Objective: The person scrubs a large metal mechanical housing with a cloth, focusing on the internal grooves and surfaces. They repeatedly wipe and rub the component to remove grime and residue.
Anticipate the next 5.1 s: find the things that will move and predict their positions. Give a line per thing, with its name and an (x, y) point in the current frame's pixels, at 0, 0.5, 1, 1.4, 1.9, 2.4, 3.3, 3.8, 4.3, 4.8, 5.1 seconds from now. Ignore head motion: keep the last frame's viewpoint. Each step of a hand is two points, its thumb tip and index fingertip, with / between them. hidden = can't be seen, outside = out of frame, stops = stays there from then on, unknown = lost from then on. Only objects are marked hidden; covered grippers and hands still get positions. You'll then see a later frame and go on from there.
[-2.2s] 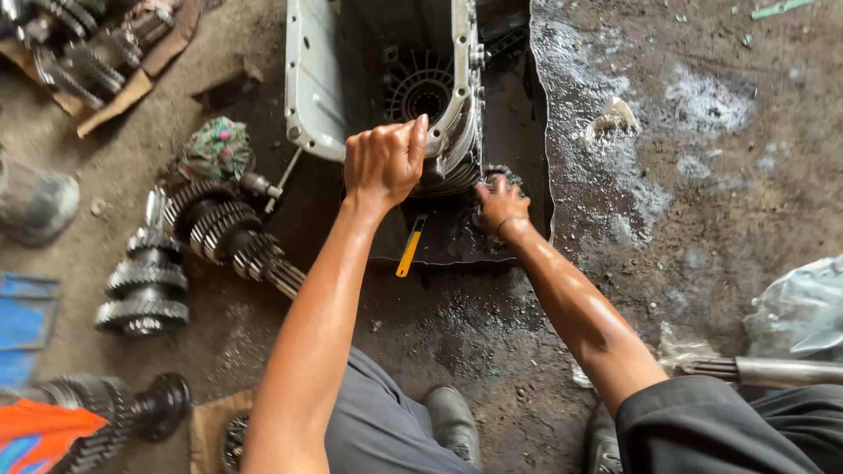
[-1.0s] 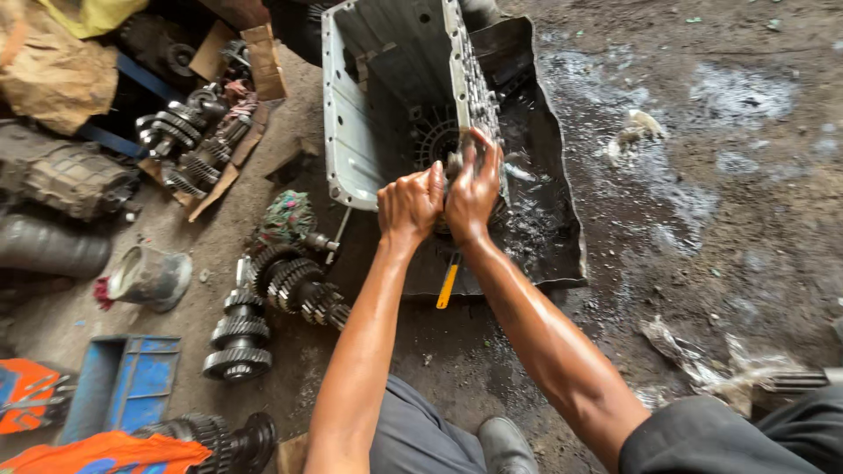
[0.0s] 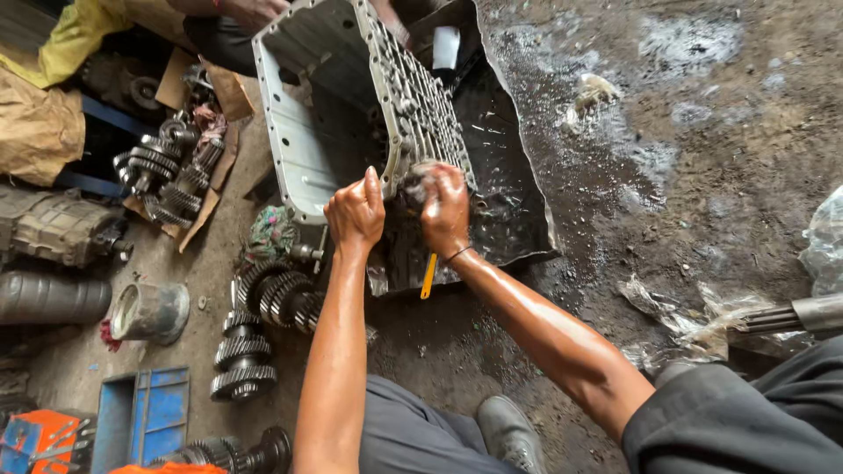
large gray metal gearbox housing: (362, 112) (357, 111) (317, 115) (323, 149) (313, 148) (318, 143) (360, 112) (361, 114) (351, 127) (350, 132) (354, 136)
dirty gray cloth: (419, 187) (413, 172) (390, 163) (383, 177) (382, 174) (376, 194) (419, 147) (423, 166) (414, 130) (410, 194) (397, 177)
left hand: (372, 167)/(375, 194) (370, 171)/(374, 200) (357, 173)/(365, 197) (349, 172)/(361, 197) (344, 173)/(356, 202) (347, 176)/(354, 203) (358, 171)/(364, 194) (358, 174)/(365, 198) (358, 173)/(364, 197) (355, 171)/(363, 193) (354, 173)/(358, 200)
right hand: (427, 174)/(423, 165) (421, 167)/(417, 147) (411, 147)/(402, 128) (406, 159)/(402, 150) (408, 165)/(400, 149) (404, 173)/(402, 170) (416, 145)/(417, 142) (419, 167)/(419, 160) (414, 125)/(418, 126) (409, 192)/(410, 187) (396, 183)/(395, 174)

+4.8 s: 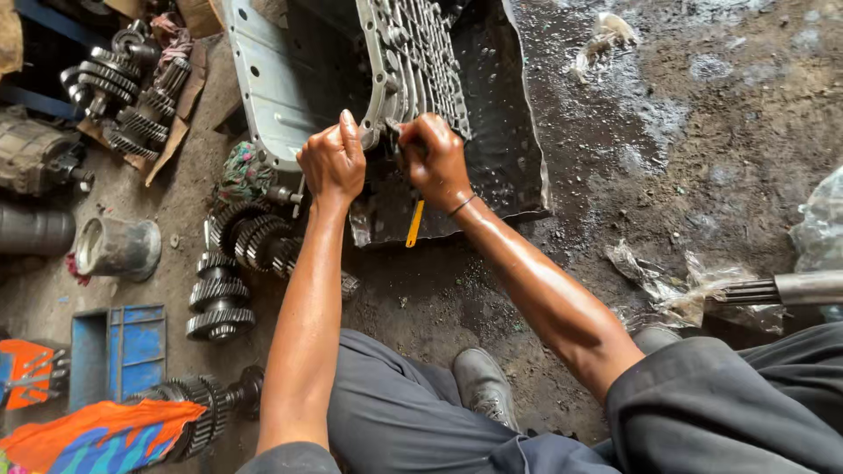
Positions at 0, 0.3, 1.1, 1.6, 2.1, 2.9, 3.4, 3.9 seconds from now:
large gray metal gearbox housing: (342, 66) (347, 70) (350, 76) (359, 84) (370, 62) (363, 78) (374, 81) (373, 87)
dirty gray cloth: (410, 147) (396, 129) (409, 125) (508, 149) (522, 154) stops
yellow hacksaw blade: (416, 219) (416, 219) (416, 219) (416, 219) (424, 221) (453, 171) (460, 135) (474, 135)
left hand: (349, 114)/(358, 138) (348, 115)/(353, 145) (341, 119)/(346, 150) (337, 117)/(345, 139) (356, 111)/(360, 127) (344, 126)/(350, 149) stops
right hand: (408, 139)/(410, 133) (394, 129)/(393, 119) (410, 147)/(399, 128) (492, 179)/(490, 161) (419, 193)/(441, 195) (447, 173)/(451, 165) (454, 152)/(422, 121) (451, 158)/(412, 127)

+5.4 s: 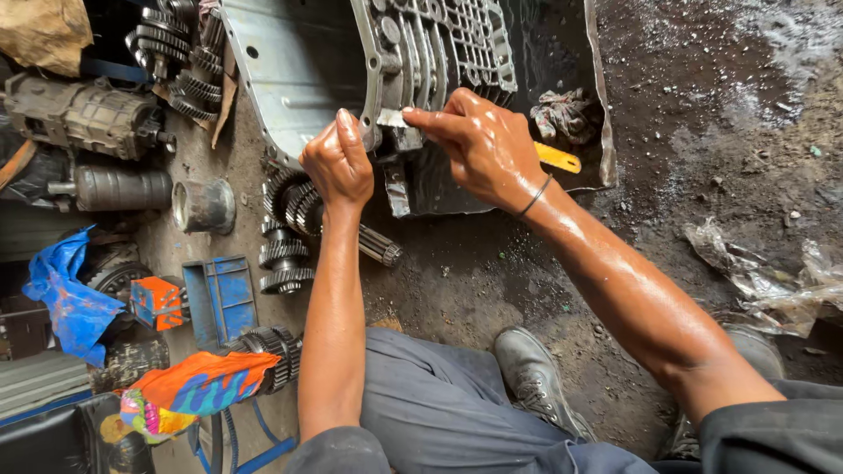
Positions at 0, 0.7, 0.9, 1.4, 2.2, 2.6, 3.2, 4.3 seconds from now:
large gray metal gearbox housing: (366, 59) (371, 68) (369, 61) (373, 56) (386, 65) (384, 71) (378, 73) (370, 67)
yellow hacksaw blade: (481, 140) (485, 158) (478, 158) (416, 130) (467, 137) (490, 157) (492, 135) (503, 158)
right hand: (436, 138)/(411, 120) (430, 146)/(411, 125) (432, 147)/(409, 125) (410, 139)/(399, 105) (429, 138)/(417, 88) (432, 140)/(420, 85) (431, 132)/(411, 96) (403, 120)/(417, 126)

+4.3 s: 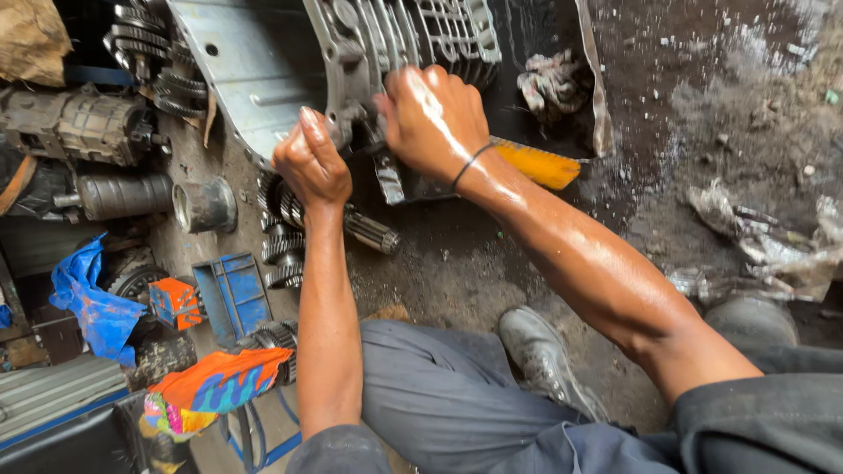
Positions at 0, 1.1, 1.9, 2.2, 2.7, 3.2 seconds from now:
yellow hacksaw blade: (481, 147) (473, 142) (472, 148) (472, 154) (468, 160) (465, 148)

